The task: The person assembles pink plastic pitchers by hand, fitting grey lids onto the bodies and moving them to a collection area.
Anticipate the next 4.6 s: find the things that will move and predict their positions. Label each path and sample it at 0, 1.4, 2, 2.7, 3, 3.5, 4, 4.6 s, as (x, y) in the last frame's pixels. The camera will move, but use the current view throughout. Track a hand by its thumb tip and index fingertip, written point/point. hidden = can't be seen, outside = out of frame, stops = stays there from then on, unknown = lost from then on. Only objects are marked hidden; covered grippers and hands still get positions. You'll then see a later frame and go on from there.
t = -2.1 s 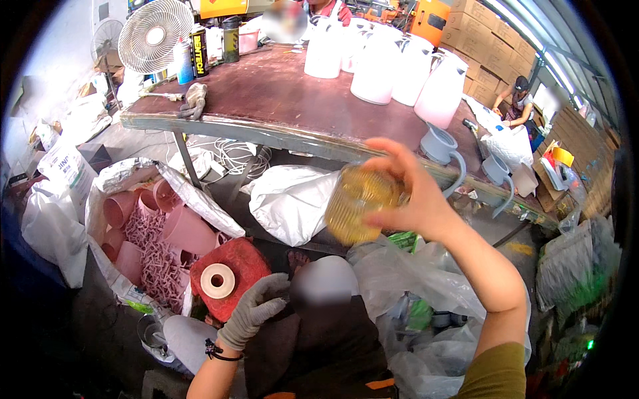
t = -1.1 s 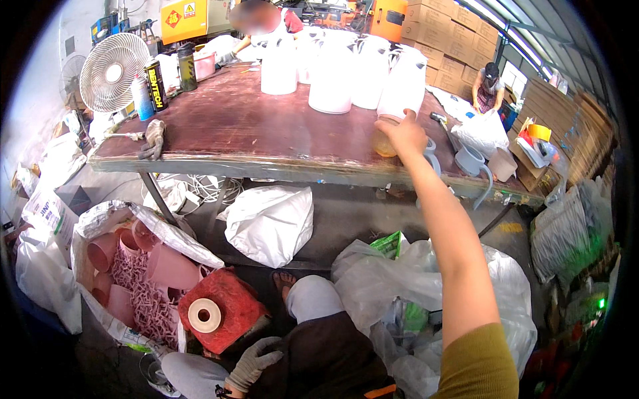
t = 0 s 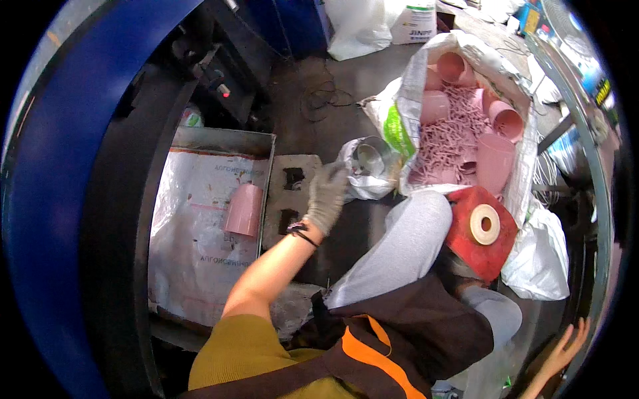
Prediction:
pink pitcher body: (244, 209) (473, 211) (417, 213) (380, 289) (381, 291) (408, 325) (402, 323) (413, 331)
pink plastic sprue: hidden (515, 249) (566, 199) hidden hidden hidden hidden hidden
grey pitcher lid with handle: hidden hidden hidden hidden hidden (510, 357) (509, 308) (494, 300)
left hand: (344, 174)/(345, 169) (489, 178)/(494, 153) (471, 175)/(481, 172) (482, 318)/(478, 318) (485, 317)/(483, 318) (514, 334)/(511, 332) (470, 306)/(481, 307) (479, 281)/(486, 290)

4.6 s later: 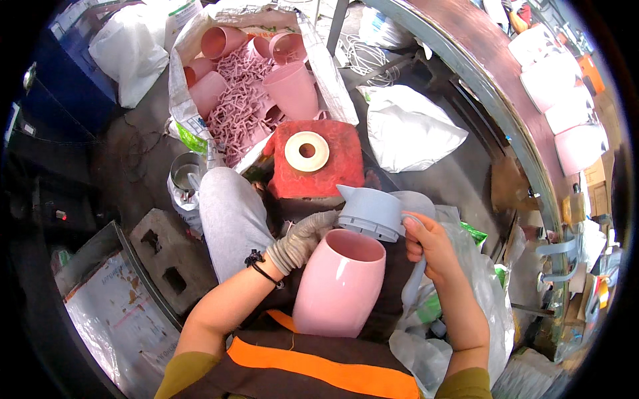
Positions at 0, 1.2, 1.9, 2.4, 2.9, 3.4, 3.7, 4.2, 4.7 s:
grey pitcher lid with handle: (372, 213) (375, 234) (386, 233) (377, 243) (411, 243) (426, 257) stops
left hand: (333, 214)/(354, 213) (346, 225)/(367, 223) (351, 229)/(369, 222) (357, 249)/(365, 229) (344, 235)/(357, 227) unknown
right hand: (408, 220)/(397, 216) (400, 240)/(396, 232) (404, 237)/(398, 230) (393, 250)/(393, 239) (382, 245)/(381, 231) (390, 246)/(387, 232) (386, 246)/(384, 234) (381, 253)/(384, 230) (385, 263)/(377, 252)

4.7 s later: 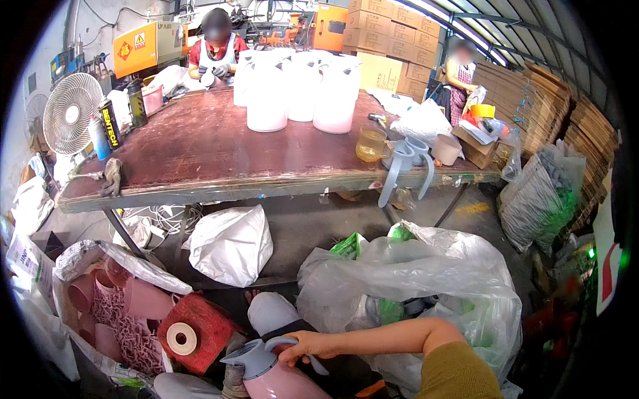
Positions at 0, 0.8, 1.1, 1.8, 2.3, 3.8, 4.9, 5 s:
pink pitcher body: (280, 383) (282, 393) (276, 387) (178, 336) (179, 336) (181, 295) (147, 114) (147, 114)
grey pitcher lid with handle: (253, 358) (215, 370) (215, 364) (131, 322) (133, 332) (173, 244) (154, 85) (154, 85)
cream cylindrical block with hole: (181, 338) (181, 338) (180, 338) (117, 361) (85, 209) (166, 325) (182, 332) (181, 333)
right hand: (279, 358)/(274, 353) (285, 330)/(301, 350) (278, 317)/(300, 336) (188, 322)/(189, 318) (221, 297)/(217, 290) (254, 253)/(250, 231) (209, 244)/(198, 228) (226, 278)/(215, 266)

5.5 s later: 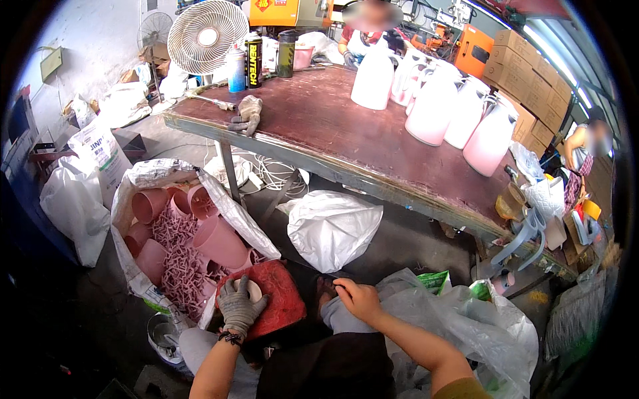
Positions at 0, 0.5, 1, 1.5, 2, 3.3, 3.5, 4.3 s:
pink pitcher body: hidden hidden hidden hidden hidden (124, 317) (222, 311) (286, 342)
pink plastic sprue: hidden hidden hidden hidden hidden (147, 279) (251, 286) (312, 340)
left hand: (267, 301)/(245, 278) (267, 300)/(245, 277) (266, 300)/(244, 277) (246, 296)/(238, 278) outside (89, 315)/(105, 299) (146, 285)/(168, 274) (267, 311)/(262, 296)
right hand: (338, 290)/(338, 283) (333, 291)/(332, 284) (328, 297)/(327, 289) (328, 296)/(329, 288) (336, 282)/(333, 270) (296, 324)/(293, 314) (306, 331)/(304, 316) (311, 349)/(319, 350)

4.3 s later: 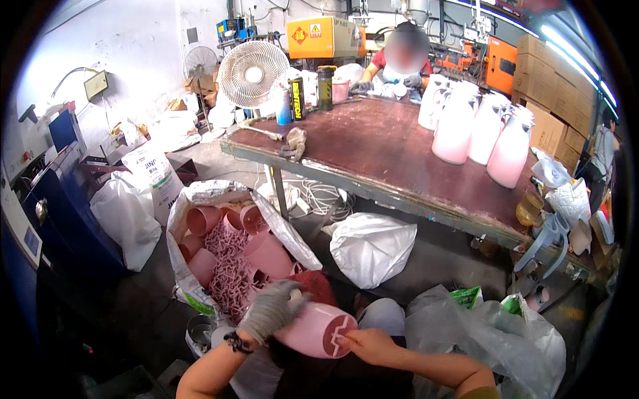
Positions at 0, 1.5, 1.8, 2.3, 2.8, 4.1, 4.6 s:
pink pitcher body: (316, 330) (339, 382) (344, 380) (343, 384) (331, 386) (339, 386) (338, 391)
grey pitcher lid with handle: hidden hidden hidden (443, 363) (413, 296) (347, 341) (345, 348)
left hand: (303, 304)/(300, 293) (336, 351)/(338, 347) (345, 348)/(347, 347) (348, 350)/(352, 349) (330, 351)/(338, 350) (307, 327)/(338, 334) (331, 348)/(344, 340)
right hand: (338, 341)/(345, 346) (453, 358)/(454, 364) (439, 377)/(443, 380) (452, 361)/(456, 351) (422, 344)/(425, 323) (371, 333)/(367, 330) (372, 343)/(369, 337)

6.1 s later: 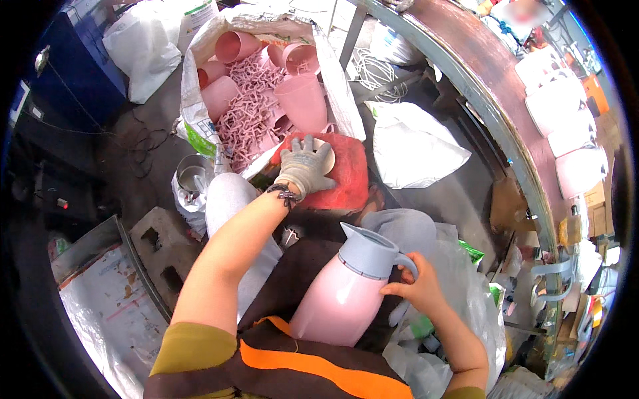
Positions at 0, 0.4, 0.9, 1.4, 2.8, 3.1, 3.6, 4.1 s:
cream cylindrical block with hole: (318, 158) (278, 123) (368, 5) (354, 104) (318, 164) (306, 164) stops
pink pitcher body: (339, 301) (353, 190) (336, 164) (334, 175) (550, 90) (518, 58) hidden hidden
grey pitcher lid with handle: (369, 252) (405, 157) (350, 129) (377, 164) (575, 67) (541, 41) hidden hidden
pink pitcher body: hidden hidden hidden (86, 273) (86, 273) (86, 273) (86, 273) (154, 369)
left hand: (330, 183)/(326, 145) (295, 140)/(277, 106) (350, 51)/(357, 8) (389, 139)/(383, 95) (321, 166)/(312, 142) (195, 184)/(193, 174) (144, 275)/(138, 275) (188, 357)/(182, 355)
right hand: (381, 292)/(400, 267) (399, 203)/(432, 186) (360, 175)/(388, 146) (380, 194)/(401, 170) (573, 127)/(592, 115) (540, 80)/(550, 74) (466, 162)/(471, 145) (424, 160)/(426, 143)

